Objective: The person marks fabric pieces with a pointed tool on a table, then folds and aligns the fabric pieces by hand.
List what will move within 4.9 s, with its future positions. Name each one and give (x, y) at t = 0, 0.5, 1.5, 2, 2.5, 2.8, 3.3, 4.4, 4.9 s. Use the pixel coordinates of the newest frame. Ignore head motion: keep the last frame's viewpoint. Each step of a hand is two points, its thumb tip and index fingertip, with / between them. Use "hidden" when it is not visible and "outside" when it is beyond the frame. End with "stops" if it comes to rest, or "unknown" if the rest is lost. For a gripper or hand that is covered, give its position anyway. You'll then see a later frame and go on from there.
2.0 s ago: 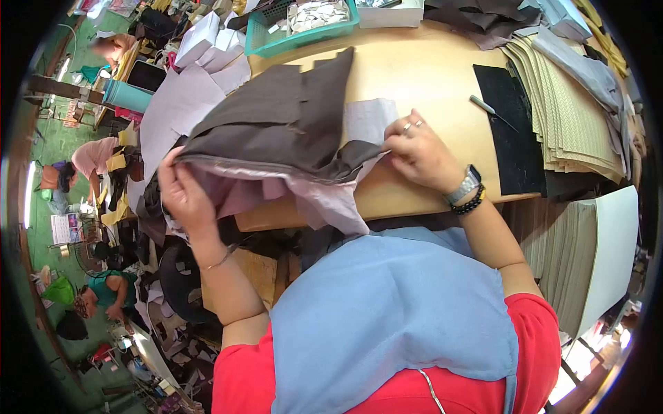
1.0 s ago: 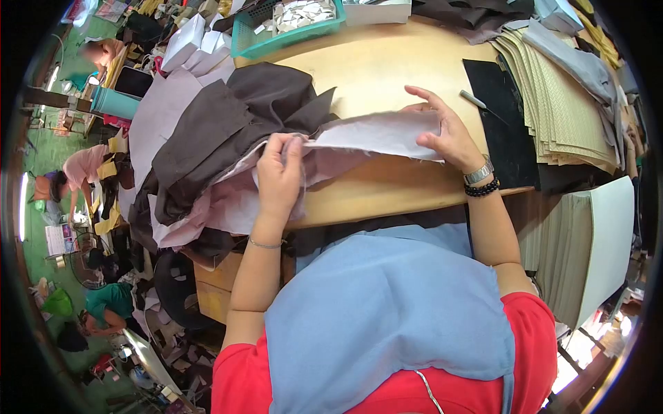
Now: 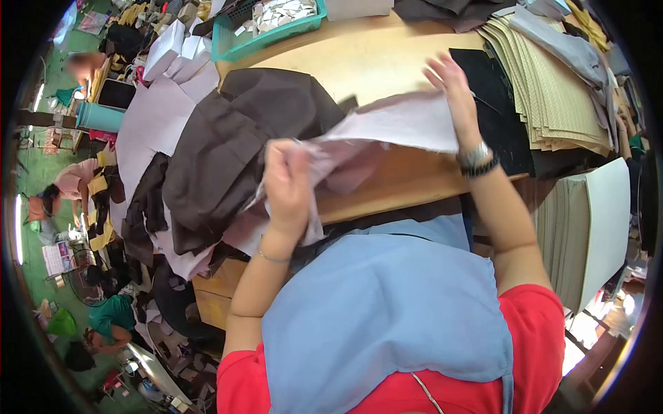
dark brown fabric piece with lilac lining: (271, 155) (258, 160) (307, 151) (293, 164) (302, 155) (291, 160) stops
awl with grey handle: (468, 93) (468, 93) (468, 93) (468, 93) (468, 93) (468, 93) (472, 90) (402, 106) (411, 89)
left hand: (302, 150)/(302, 156) (314, 145)/(308, 150) (340, 88)/(340, 87) (335, 102)/(325, 103) (379, 129)/(368, 81) (365, 149)/(354, 99) (368, 150)/(361, 99) (366, 140)/(363, 99) (329, 139)/(359, 109)
right hand: (447, 66)/(440, 54) (364, 140)/(329, 134) (406, 103)/(400, 85) (372, 165)/(370, 142) (381, 174)/(376, 144) (388, 171)/(384, 143) (485, 102)/(487, 94) (386, 114)/(382, 107) (397, 93)/(397, 90)

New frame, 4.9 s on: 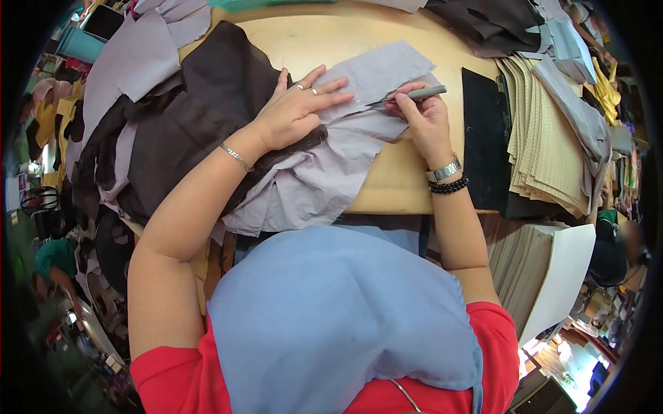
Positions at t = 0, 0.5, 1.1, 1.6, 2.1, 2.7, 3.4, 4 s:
awl with grey handle: (412, 95) (414, 100) (398, 107) (393, 106) (391, 104) (380, 96) (388, 99) (376, 103)
left hand: (308, 122)/(349, 99) (336, 148)/(351, 96) stops
right hand: (396, 95)/(397, 92) (397, 101)/(399, 95) (379, 110)/(380, 102) (376, 111)/(374, 104) (372, 109)/(373, 104) (364, 102)/(366, 98) (372, 103)/(375, 96) (360, 110)/(361, 104)

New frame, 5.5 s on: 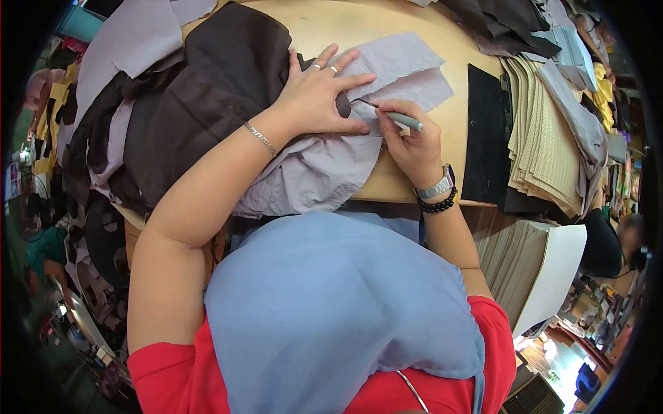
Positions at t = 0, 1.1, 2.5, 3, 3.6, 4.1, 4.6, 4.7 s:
dark brown fabric piece with lilac lining: hidden (261, 110) (263, 112) (263, 111) (266, 110) (277, 103) (276, 100) (277, 97)
awl with grey handle: (394, 115) (471, 89) (424, 95) (438, 88) (469, 73) (485, 83) (486, 93) (486, 93)
right hand: (380, 116)/(383, 106) (462, 83)/(465, 82) (410, 95)/(416, 91) (430, 86)/(434, 81) (461, 70)/(465, 68) (472, 92)/(480, 86) (420, 89)/(428, 82) (417, 85)/(423, 70)

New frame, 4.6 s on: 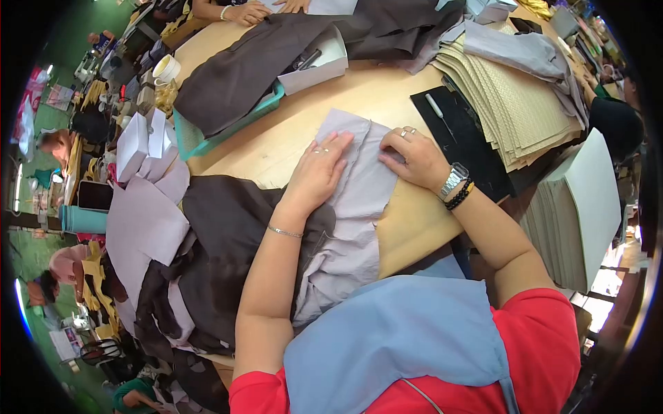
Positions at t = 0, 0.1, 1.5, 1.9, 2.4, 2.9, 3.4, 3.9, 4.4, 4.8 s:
left hand: (342, 161)/(351, 137) (343, 163)/(357, 141) (343, 164)/(356, 147) (343, 163)/(356, 148) (344, 162)/(358, 144) (344, 162)/(357, 144) (344, 162)/(356, 147) (341, 173)/(347, 168) (331, 189)/(342, 180) (331, 202)/(339, 193)
right hand: (383, 158)/(386, 148) (379, 157)/(376, 141) (377, 161)/(367, 142) (374, 162)/(367, 142) (371, 159)/(373, 129) (371, 158)/(367, 129) (375, 158)/(366, 135) (373, 164)/(361, 147) (374, 167)/(358, 154) (378, 171)/(356, 163)

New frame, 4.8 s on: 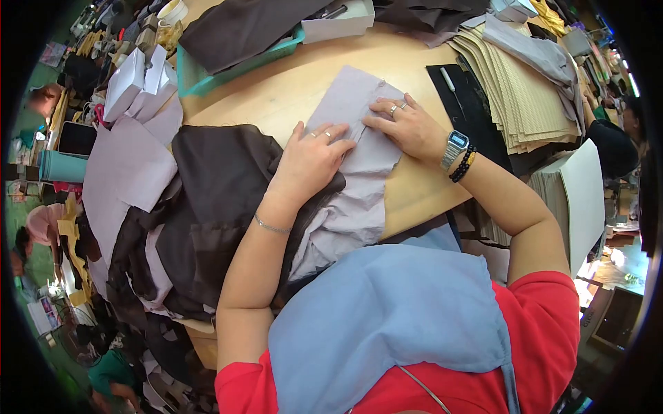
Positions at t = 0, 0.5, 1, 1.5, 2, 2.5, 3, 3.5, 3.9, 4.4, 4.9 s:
dark brown fabric piece with lilac lining: (285, 197) (284, 196) (282, 197) (281, 199) (280, 200) (281, 201) (283, 197) (283, 198) (283, 206) (371, 88) (301, 140)
left hand: (340, 153)/(349, 144) (337, 157)/(345, 148) (331, 165)/(336, 163) (320, 180)/(328, 177) (324, 188)/(316, 182) (327, 192)/(316, 169) (330, 181)/(316, 174) (332, 181)/(314, 157) (336, 164)/(317, 144) unknown
right hand: (388, 129)/(368, 118) (383, 141)/(361, 129) (379, 154)/(354, 140) (372, 167)/(346, 155) (361, 183)/(338, 169) (358, 193)/(336, 178) (370, 148)/(365, 121) (389, 101)/(389, 78) (447, 126)/(444, 98) (411, 174)/(397, 136) outside

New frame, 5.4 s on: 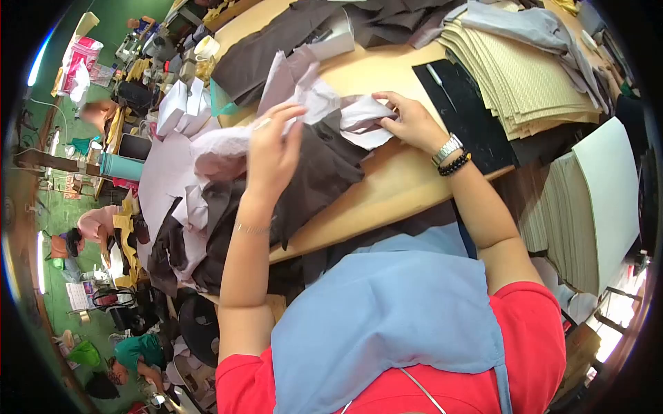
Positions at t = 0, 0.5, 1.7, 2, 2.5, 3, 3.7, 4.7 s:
dark brown fabric piece with lilac lining: (295, 155) (312, 170) (306, 175) (280, 196) (308, 183) (311, 196) (309, 174) (311, 197)
left hand: (294, 124)/(298, 113) (320, 180)/(309, 145) (296, 111)/(298, 104) (181, 189)/(184, 183) (301, 95)/(292, 76) (291, 159)/(276, 145) (301, 107)/(299, 110) (344, 183)/(322, 137)
right hand: (377, 121)/(376, 99) (408, 89)/(395, 71) (351, 114)/(343, 101) (278, 173)/(256, 166) (364, 114)/(360, 112) (385, 139)/(391, 107) (378, 93)/(384, 76) (356, 153)/(356, 126)

